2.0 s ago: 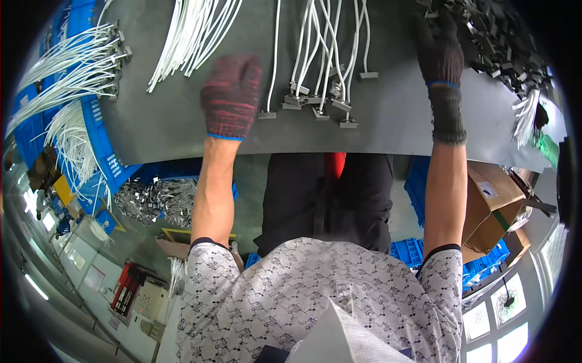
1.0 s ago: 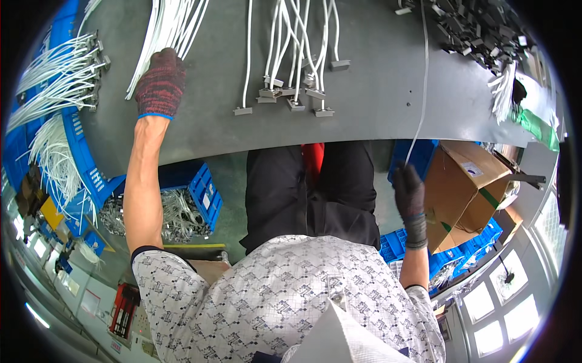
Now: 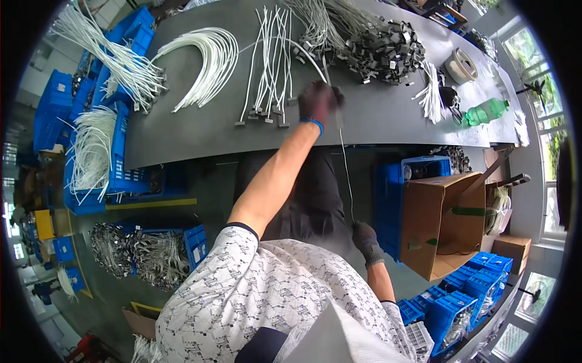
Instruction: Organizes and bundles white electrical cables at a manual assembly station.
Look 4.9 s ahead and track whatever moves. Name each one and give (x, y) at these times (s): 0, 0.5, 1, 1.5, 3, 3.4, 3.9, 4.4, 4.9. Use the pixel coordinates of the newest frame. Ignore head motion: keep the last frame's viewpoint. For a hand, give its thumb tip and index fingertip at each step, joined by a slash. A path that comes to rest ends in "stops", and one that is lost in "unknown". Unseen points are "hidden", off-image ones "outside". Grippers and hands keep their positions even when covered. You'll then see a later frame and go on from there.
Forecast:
thin wire with metal end clip: (346, 163) (334, 162) (343, 179) (300, 131) (317, 119) hidden hidden hidden hidden
white cable sleeve: (291, 42) (286, 44) (323, 84) (282, 74) (297, 69) stops
thin wire with metal end clip: hidden hidden hidden hidden (350, 137) (339, 148) (345, 172) (339, 150) (321, 144)
white cable sleeve: hidden hidden hidden hidden (241, 50) (272, 34) (307, 49) (294, 59) (297, 79)
left hand: (328, 85)/(330, 86) (328, 104)/(329, 103) (342, 143)/(340, 145) (297, 114)/(296, 120) (268, 105)/(270, 101) (312, 79)/(313, 80) (336, 116)/(334, 121) (340, 140)/(339, 144) (317, 126)/(321, 131)
right hand: (355, 229)/(354, 227) (350, 234)/(349, 233) (354, 177)/(350, 171) (324, 115)/(321, 115) (347, 230)/(347, 227) (355, 222)/(354, 221) (357, 230)/(355, 230) (352, 140)/(345, 136) (331, 129)/(320, 130)

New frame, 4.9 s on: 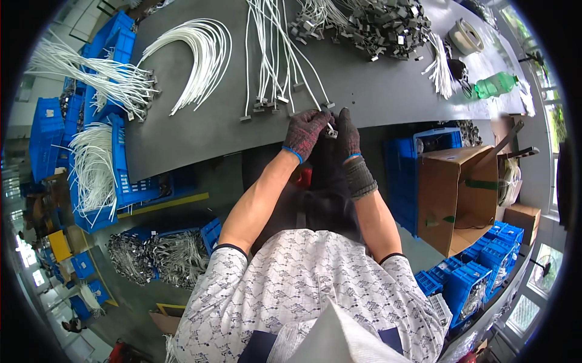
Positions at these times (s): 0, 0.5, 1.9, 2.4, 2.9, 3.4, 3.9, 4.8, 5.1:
thin wire with metal end clip: hidden hidden (332, 46) (363, 124) (354, 133) (361, 157) (360, 161) (331, 118) (300, 111)
white cable sleeve: hidden hidden (215, 45) (267, 39) (248, 6) (296, 48) (303, 53) (274, 46) (253, 50)
left hand: (326, 114)/(330, 118) (228, 91)/(218, 89) (226, 133)/(232, 130) (338, 96)/(338, 96) (319, 45)/(322, 49) (334, 100)/(337, 102) (341, 112)/(344, 116) (331, 109)/(332, 113) (260, 91)/(256, 94)
right hand: (339, 113)/(327, 114) (301, 98)/(303, 92) (340, 71)/(338, 71) (371, 212)/(370, 212) (375, 214)/(374, 215) (377, 205)/(374, 211) (371, 180)/(364, 196) (331, 105)/(334, 99) (350, 75)/(356, 71)

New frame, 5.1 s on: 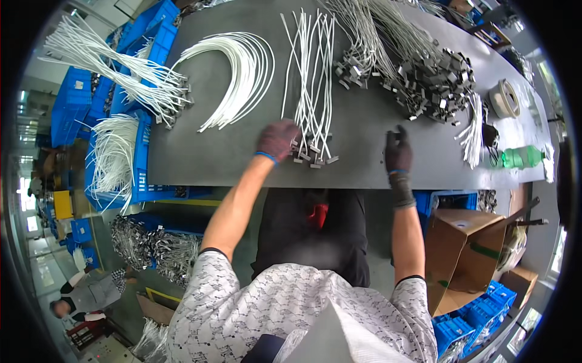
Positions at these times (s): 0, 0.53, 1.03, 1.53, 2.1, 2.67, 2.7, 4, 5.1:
thin wire with metal end clip: hidden hidden (396, 124) (403, 154) (386, 210) (382, 191) (386, 192) (368, 178) (340, 149)
white cable sleeve: hidden (263, 60) (276, 75) (297, 73) (319, 87) (294, 75) (297, 76) (350, 80) (330, 95)
left hand: (297, 130)/(293, 131) (242, 132)/(239, 129) (261, 149)/(262, 147) (306, 144)/(312, 144) (371, 161)/(370, 160) (359, 111)/(363, 117) (362, 116)/(365, 122) (366, 177)/(364, 181) (225, 120)/(224, 119)
right hand: (389, 133)/(396, 128) (398, 113)/(404, 116) (398, 145)/(405, 145) (380, 204)/(377, 199) (367, 284)/(367, 282) (373, 262)/(373, 261) (373, 262)/(373, 261) (381, 170)/(369, 171) (391, 232)/(393, 225)

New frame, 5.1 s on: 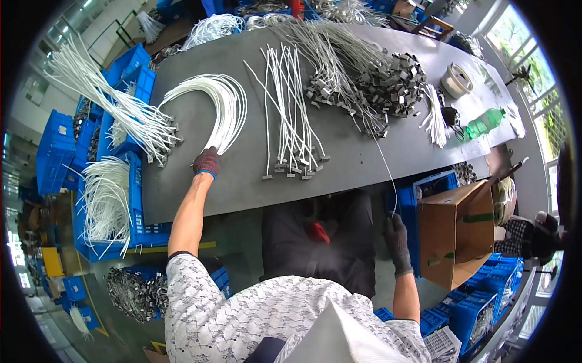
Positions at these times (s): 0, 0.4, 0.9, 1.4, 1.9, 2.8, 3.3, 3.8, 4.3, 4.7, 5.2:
thin wire with metal end clip: (386, 163) (382, 200) (383, 198) (367, 189) (371, 191) (371, 192) (368, 200) (377, 200) (368, 198) (376, 207) (327, 158)
white cable sleeve: hidden (245, 99) (246, 114) (315, 99) (326, 91) (269, 57) (263, 61) (291, 85) (304, 83) (355, 114) (312, 119)
left hand: (214, 155)/(213, 154) (220, 165)/(219, 161) (244, 184)/(244, 183) (368, 150)/(367, 148) (370, 152)/(372, 149) (332, 119)/(333, 116) (322, 112)/(327, 110) (334, 132)/(339, 137) (350, 142)/(352, 145) (378, 199)/(376, 198) (301, 149)/(296, 147)
right hand: (386, 222)/(386, 216) (381, 282)/(380, 282) (384, 277)/(383, 276) (377, 256)/(375, 253) (376, 261)/(375, 259) (387, 265)/(382, 262) (396, 269)/(386, 272) (388, 259)/(380, 264) (380, 236)/(373, 237) (389, 191)/(372, 191) (373, 149)/(380, 140)

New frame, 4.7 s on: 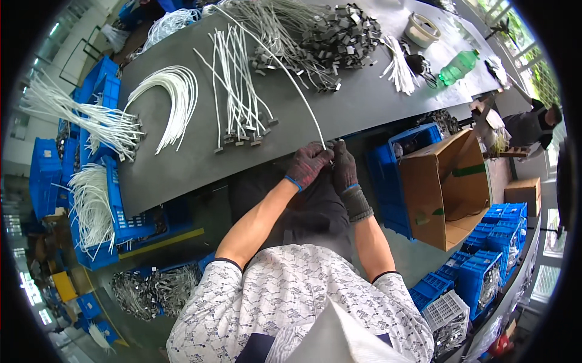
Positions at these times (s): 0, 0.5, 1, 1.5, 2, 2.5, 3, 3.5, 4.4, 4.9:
thin wire with metal end clip: (330, 162) (274, 122) (274, 122) (274, 122) (274, 122) (274, 122) hidden hidden hidden hidden
white cable sleeve: (286, 71) (253, 88) (253, 88) (253, 88) (253, 88) (253, 88) hidden hidden hidden hidden
thin wire with metal end clip: hidden hidden (324, 84) (321, 88) (351, 154) (338, 144) (336, 167) (342, 173) (275, 122) (275, 122)
white cable sleeve: hidden (194, 85) (194, 86) (200, 98) (209, 77) (238, 53) (268, 59) (278, 74) (250, 92) (250, 92)
thin wire with metal end clip: hidden hidden hidden hidden hidden hidden hidden hidden (328, 91) (346, 117)
left hand: (330, 153)/(330, 152) (244, 118)/(242, 117) (185, 147)/(184, 149) (214, 149)/(215, 146) (258, 125)/(261, 122) (300, 83)/(303, 86) (307, 107)/(308, 109) (334, 145)/(336, 152) (182, 139)/(180, 137) (201, 139)/(201, 139)
right hand: (340, 142)/(323, 146) (322, 104)/(330, 95) (330, 98)/(334, 93) (325, 109)/(327, 112) (368, 234)/(368, 234) (356, 221)/(354, 219) (356, 229)/(356, 231) (351, 155)/(337, 158) (339, 105)/(346, 100) (351, 190)/(349, 185)

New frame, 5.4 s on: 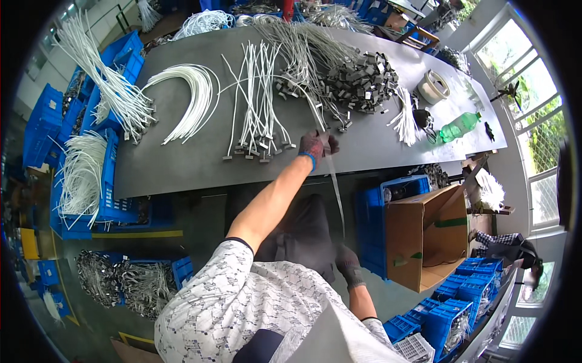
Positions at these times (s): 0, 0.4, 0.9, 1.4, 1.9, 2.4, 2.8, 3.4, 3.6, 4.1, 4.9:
thin wire with metal end clip: (335, 183) (335, 180) (336, 188) (329, 190) (338, 205) (322, 192) (331, 197) (323, 190) (311, 179) (293, 149) (293, 149)
white cable sleeve: (264, 74) (262, 58) (296, 75) (258, 89) (289, 116) (289, 111) (295, 121) (296, 123) (283, 122) (276, 114) (276, 114)
thin wire with metal end clip: hidden hidden hidden hidden hidden hidden hidden hidden hidden (327, 114) (339, 167)
left hand: (329, 135)/(329, 134) (312, 110)/(313, 111) (337, 160)/(338, 165) (294, 129)/(302, 135) (325, 162)/(328, 167) (314, 155)/(318, 160) (329, 178)/(330, 182) (324, 182)/(319, 184) (311, 166)/(305, 170) (197, 135)/(193, 137) (203, 133)/(202, 131)
right hand: (340, 252)/(338, 251) (342, 255)/(340, 254) (333, 217)/(332, 215) (335, 241)/(333, 239) (343, 202)/(336, 209) (326, 203)/(325, 206) (332, 191)/(334, 181) (325, 182)/(324, 174) (325, 167)/(314, 169) (324, 129)/(332, 119) (342, 234)/(342, 231)

